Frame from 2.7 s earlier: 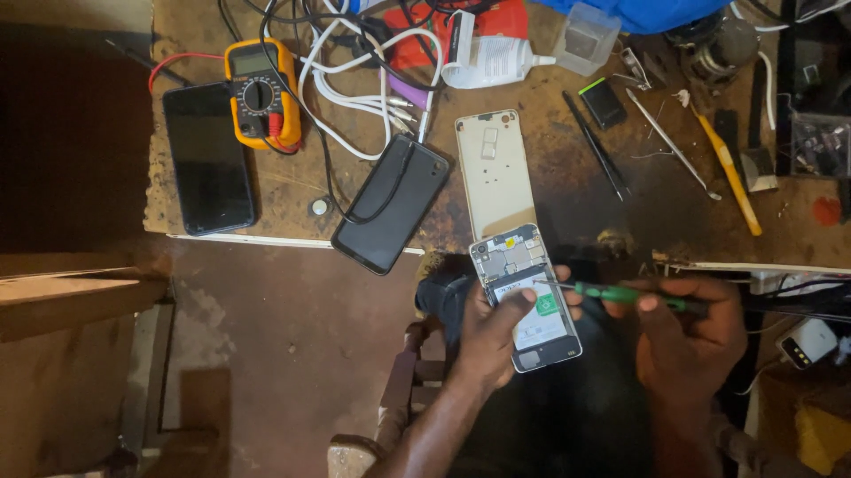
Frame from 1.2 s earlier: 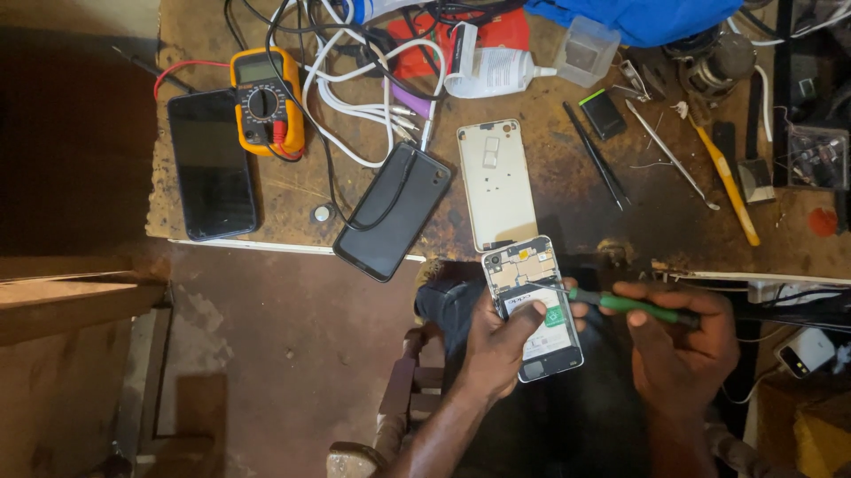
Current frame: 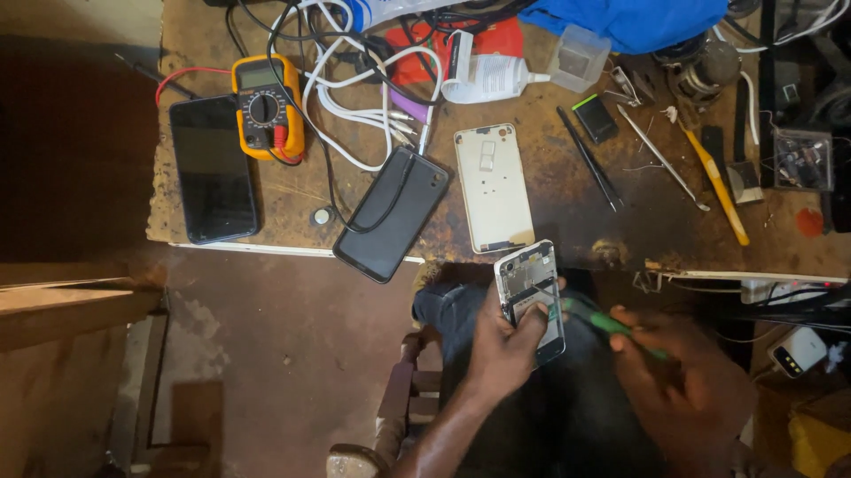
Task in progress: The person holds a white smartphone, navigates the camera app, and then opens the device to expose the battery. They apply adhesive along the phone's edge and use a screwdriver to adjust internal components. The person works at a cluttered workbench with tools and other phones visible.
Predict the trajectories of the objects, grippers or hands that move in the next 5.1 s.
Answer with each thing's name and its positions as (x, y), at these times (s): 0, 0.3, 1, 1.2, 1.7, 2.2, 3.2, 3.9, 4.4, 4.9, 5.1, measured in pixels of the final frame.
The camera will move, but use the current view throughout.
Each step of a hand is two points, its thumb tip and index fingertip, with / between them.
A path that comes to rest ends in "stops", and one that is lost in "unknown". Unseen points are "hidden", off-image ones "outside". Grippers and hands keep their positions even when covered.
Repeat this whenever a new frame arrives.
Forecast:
green-handled screwdriver: (606, 324) (605, 326) (602, 318) (600, 316) (602, 313) (604, 310) (603, 312) (625, 315) stops
left hand: (541, 305)/(543, 270) (544, 306)/(544, 269) (547, 306)/(550, 272) (546, 303)/(546, 272) (548, 303)/(552, 273) (543, 301)/(542, 268) (544, 299)/(545, 270) (534, 296)/(544, 265) (528, 292)/(540, 259) (533, 298)/(542, 265) (536, 295)/(544, 266)
right hand: (619, 337)/(630, 332) (602, 354)/(621, 327) (610, 341)/(611, 302) (611, 323)/(618, 297) (606, 318)/(608, 304) (606, 332)/(614, 295) (594, 324)/(613, 298) (635, 321)/(662, 312) stops

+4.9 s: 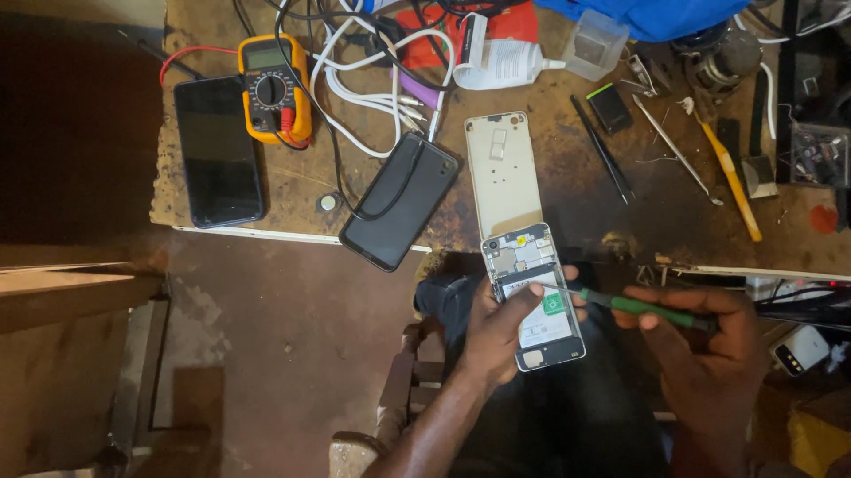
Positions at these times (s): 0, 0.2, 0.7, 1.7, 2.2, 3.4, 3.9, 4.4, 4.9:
green-handled screwdriver: (632, 307) (632, 308) (634, 307) (641, 287) (639, 286) (640, 293) (643, 283) (643, 281) (654, 280)
left hand: (540, 289)/(549, 256) (544, 286)/(551, 257) (543, 286)/(551, 258) (543, 296)/(552, 260) (545, 296)/(552, 260) (554, 298)/(554, 263) (555, 299)/(559, 270) (558, 299)/(555, 265) (559, 301)/(563, 269)
right hand: (644, 312)/(669, 305) (645, 316)/(668, 304) (648, 314)/(675, 304) (649, 305)/(686, 297) (648, 305)/(685, 296) (650, 316)/(651, 281) (659, 286)/(678, 283) (648, 300)/(662, 272) (652, 296)/(696, 266)

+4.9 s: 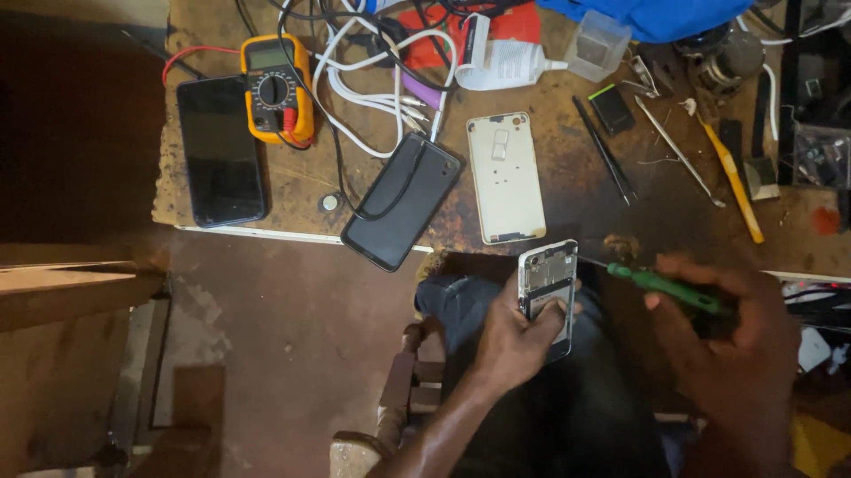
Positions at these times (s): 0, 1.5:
white smartphone with exposed battery: (548, 300) (529, 294)
green-handled screwdriver: (654, 281) (628, 266)
left hand: (559, 303)/(563, 271) (544, 289)/(547, 259)
right hand: (652, 297)/(695, 267) (619, 278)/(661, 252)

